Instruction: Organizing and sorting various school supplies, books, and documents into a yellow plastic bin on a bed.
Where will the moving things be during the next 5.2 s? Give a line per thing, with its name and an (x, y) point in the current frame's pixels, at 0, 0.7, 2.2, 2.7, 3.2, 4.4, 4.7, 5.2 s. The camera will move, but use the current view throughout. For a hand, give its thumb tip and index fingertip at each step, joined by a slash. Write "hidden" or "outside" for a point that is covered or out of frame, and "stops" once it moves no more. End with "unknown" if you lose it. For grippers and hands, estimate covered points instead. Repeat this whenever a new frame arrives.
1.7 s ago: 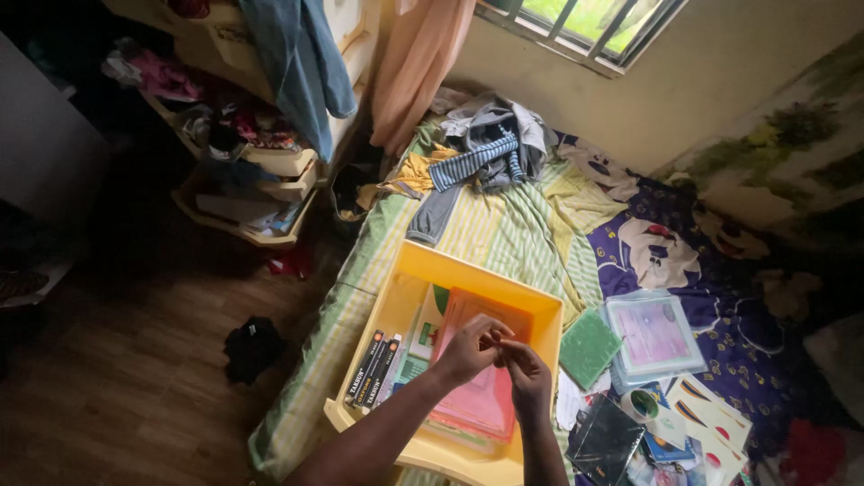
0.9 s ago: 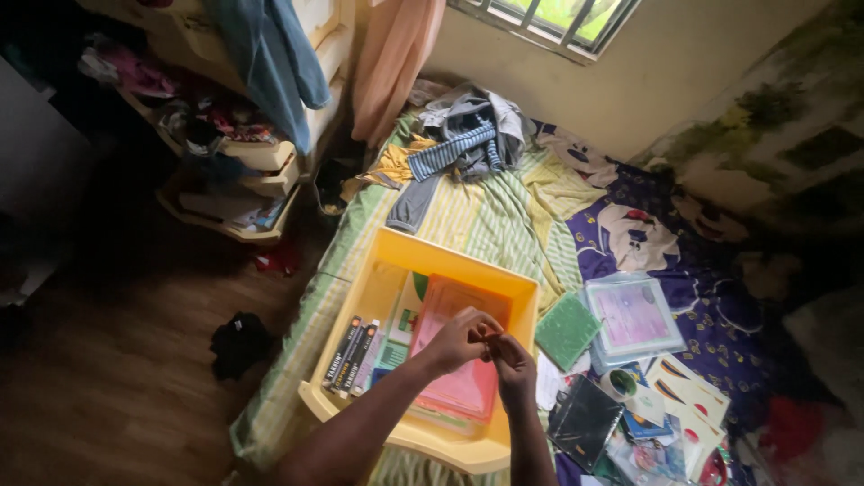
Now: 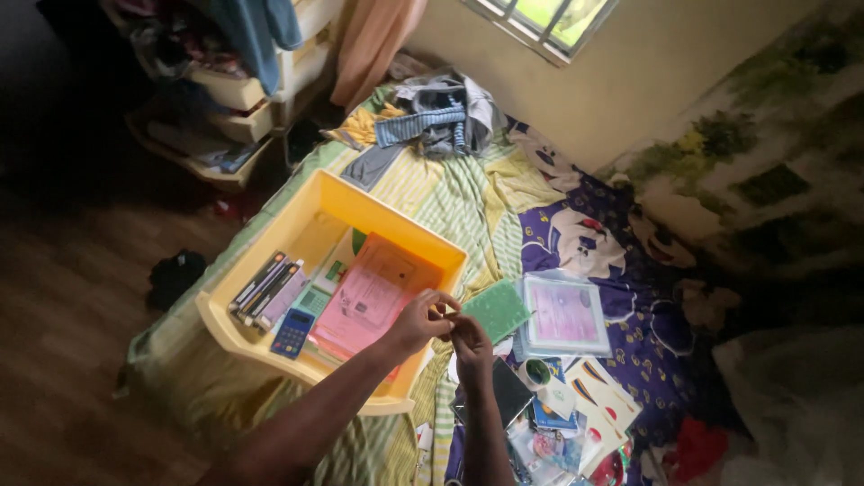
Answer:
black notebook: (506, 392) (506, 392) (506, 392) (506, 392) (469, 397) (451, 389) (455, 387) (471, 373)
blue spiral notebook with portrait: (551, 416) (551, 416) (551, 416) (551, 416) (551, 416) (551, 416) (532, 384) (526, 379)
small white envelope with green logo: (558, 398) (558, 398) (558, 398) (558, 398) (558, 398) (567, 380) (571, 362) (571, 362)
left hand: (450, 325)/(455, 309) (419, 310)/(425, 291) (499, 426)/(499, 423) (466, 419)/(465, 416) (428, 405)/(427, 400) (411, 394)/(405, 381) (411, 403)/(404, 381) (430, 407)/(432, 385)
right hand: (452, 329)/(449, 320) (422, 316)/(419, 305) (547, 457)/(549, 453) (531, 401)/(543, 404) (534, 430)/(538, 430) (535, 412)/(545, 412) (512, 414)/(527, 409) (507, 418)/(518, 405)

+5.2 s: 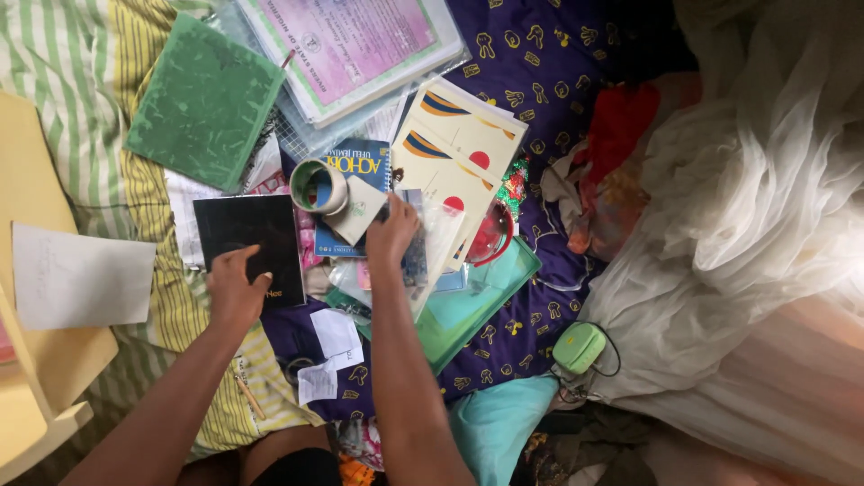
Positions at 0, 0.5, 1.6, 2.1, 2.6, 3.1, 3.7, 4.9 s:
black notebook: (248, 247) (246, 235) (246, 235) (246, 235) (246, 235) (246, 235) (257, 232) (206, 269)
blue spiral notebook with portrait: (355, 189) (407, 191) outside outside outside (201, 340) (307, 265) (58, 367)
green notebook: (205, 103) (205, 103) (205, 103) (205, 103) (205, 103) (205, 103) (205, 103) (222, 92)
left hand: (266, 276)/(251, 246) (275, 277)/(271, 254) outside/(8, 281) outside outside/(39, 343) (199, 286)/(197, 261) (273, 248)/(245, 252) (167, 323)/(190, 285)
right hand: (382, 220)/(389, 194) (423, 197)/(433, 190) (117, 387)/(111, 359) outside outside/(87, 482) (269, 323)/(287, 290) (343, 279)/(348, 255) (271, 130)/(289, 127)

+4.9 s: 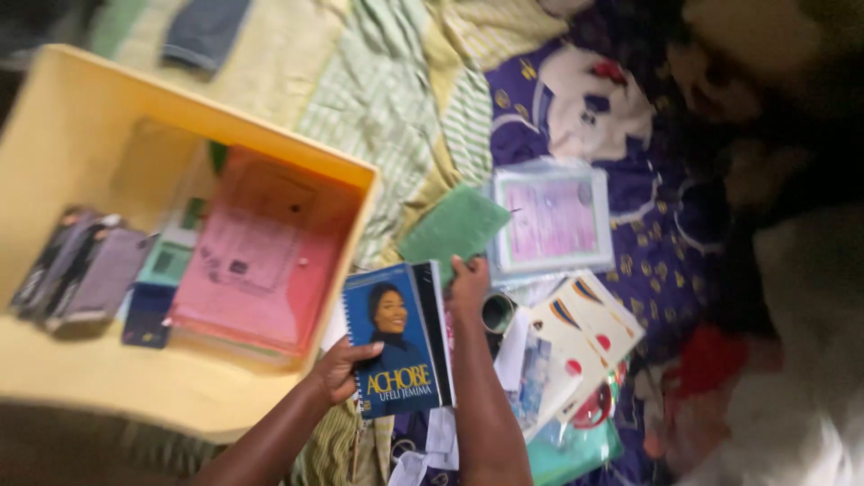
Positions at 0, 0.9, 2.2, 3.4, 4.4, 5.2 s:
blue spiral notebook with portrait: (391, 340) (286, 392) hidden hidden hidden hidden
green notebook: (455, 232) (353, 370) (249, 324) (307, 241) stops
long white paper receipt: (415, 297) (415, 297) (415, 297) (415, 297) (415, 297) (433, 300)
small white envelope with green logo: hidden hidden hidden hidden (516, 336) (415, 384)
left hand: (380, 346)/(389, 329) (284, 385)/(291, 357) (217, 370)/(217, 329) (281, 281)/(257, 238) (430, 405)/(438, 392) (403, 324)/(397, 308)
right hand: (453, 258)/(463, 260) (415, 381)/(420, 331) (273, 364)/(290, 345) (282, 323)/(288, 293) (498, 345)/(504, 342) (439, 372)/(445, 362)

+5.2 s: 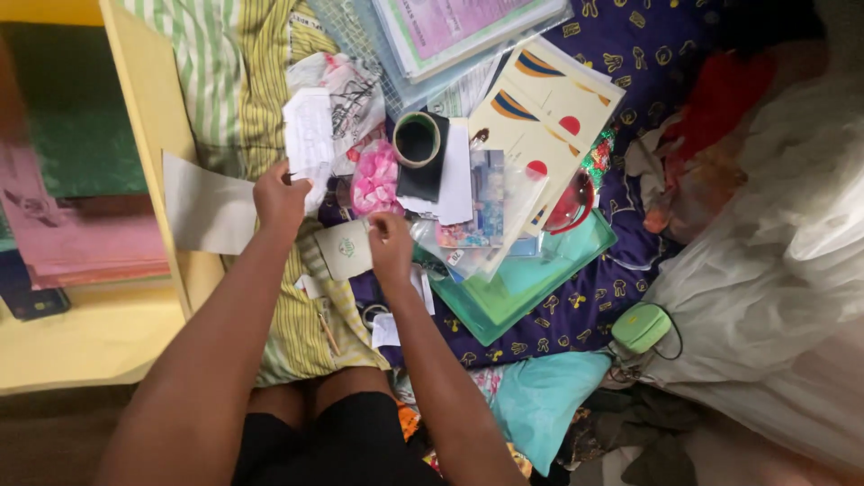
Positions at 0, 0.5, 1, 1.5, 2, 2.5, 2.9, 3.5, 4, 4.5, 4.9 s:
long white paper receipt: (309, 142) (231, 149) (275, 240) (308, 344) (344, 357) (381, 362) (383, 365) (384, 369) (373, 363) (287, 340) (63, 422)
photograph with white back: (207, 208) (185, 173) (387, 226) (370, 257) (390, 269) (412, 261) (412, 269) (410, 270) (402, 267) (329, 271) (105, 375)
small white envelope with green logo: (346, 248) (337, 265) stops
left hand: (316, 184)/(302, 167) (256, 202)/(243, 168) (322, 276)/(307, 220) (290, 305)/(283, 252) (226, 328)/(267, 283) (283, 346)/(245, 280) (284, 331)/(291, 312) (285, 355)/(284, 339) (265, 346)/(257, 302) (243, 319)/(273, 296) (115, 322)/(131, 304)
right hand: (375, 226)/(379, 213) (216, 238)/(224, 209) (391, 259)/(381, 247) (398, 309)/(395, 301) (433, 293)/(428, 293) (463, 290)/(459, 293) (466, 297)/(464, 301) (467, 300)/(464, 302) (460, 301)/(459, 307) (364, 317)/(366, 320) (146, 432)/(128, 424)

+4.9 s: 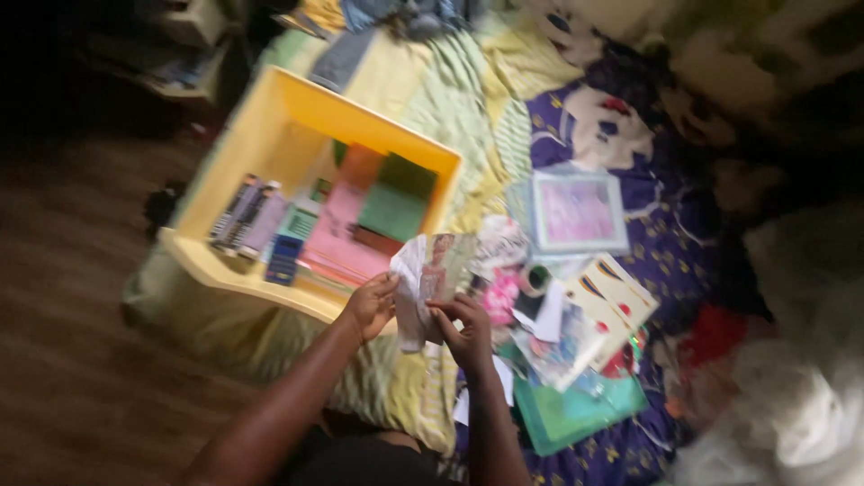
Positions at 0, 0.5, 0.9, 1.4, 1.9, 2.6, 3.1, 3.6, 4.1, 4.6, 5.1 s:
long white paper receipt: (408, 290) (319, 235) (292, 218) (288, 199) (296, 158) (293, 153) hidden hidden hidden hidden hidden
photograph with white back: (443, 277) (354, 239) (329, 211) (324, 199) (323, 160) (320, 170) hidden hidden hidden hidden hidden
roll of tape: (536, 279) (536, 279) (536, 279) (536, 279) (536, 279) (536, 279) (536, 279) (536, 279) (513, 287) (521, 301) (521, 301)
pink fabric scrunchie: (501, 296) (501, 296) (501, 296) (501, 296) (501, 296) (501, 296) (501, 296) (501, 296) (471, 299) (447, 266) (399, 288)
left hand: (395, 277)/(403, 273) (309, 246)/(296, 217) (291, 224)/(287, 217) (284, 202)/(279, 194) (280, 191)/(275, 181) (288, 203)/(287, 185) (398, 267)/(409, 263) (436, 336)/(438, 330) (449, 313)/(446, 302) (454, 267)/(450, 256) (415, 283)/(416, 262)
right hand: (436, 311)/(430, 304) (357, 270)/(385, 232) (315, 233)/(333, 219) (328, 211)/(329, 206) (312, 175)/(326, 169) (327, 203)/(338, 189) (440, 279)/(443, 269) (527, 349)/(531, 346) (510, 298)/(521, 296) (476, 330)/(480, 328) (482, 315)/(480, 319)

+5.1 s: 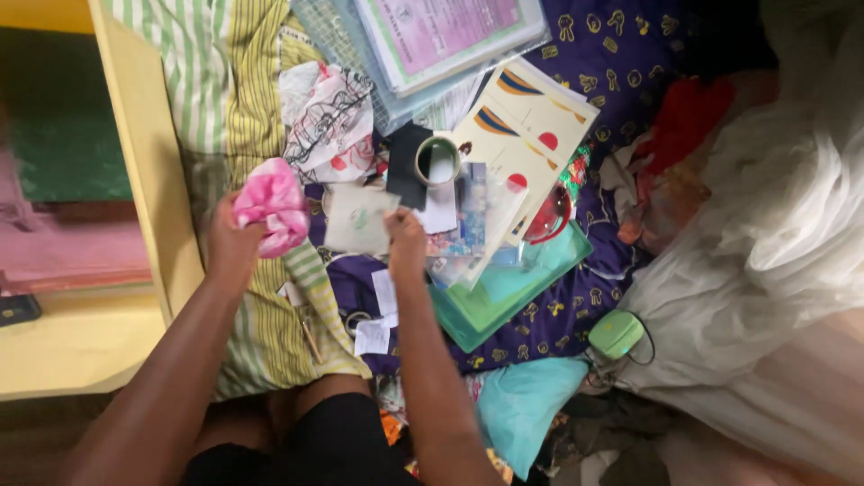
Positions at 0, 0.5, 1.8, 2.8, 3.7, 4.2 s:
small white envelope with green logo: (360, 219) (291, 226) (361, 220) stops
pink fabric scrunchie: (271, 207) (292, 191) stops
small red passport photos: hidden hidden (343, 276) (432, 307) (472, 317) (461, 317)
left hand: (259, 224)/(244, 192) (266, 224)/(263, 197) (316, 265)/(323, 248) (411, 290)/(420, 288) (403, 281)/(399, 268) (397, 283)/(389, 272)
right hand: (385, 214)/(385, 219) (333, 225)/(319, 227) (361, 289)/(359, 284) (448, 312)/(455, 294) (483, 318)/(476, 307) (468, 327)/(465, 303)

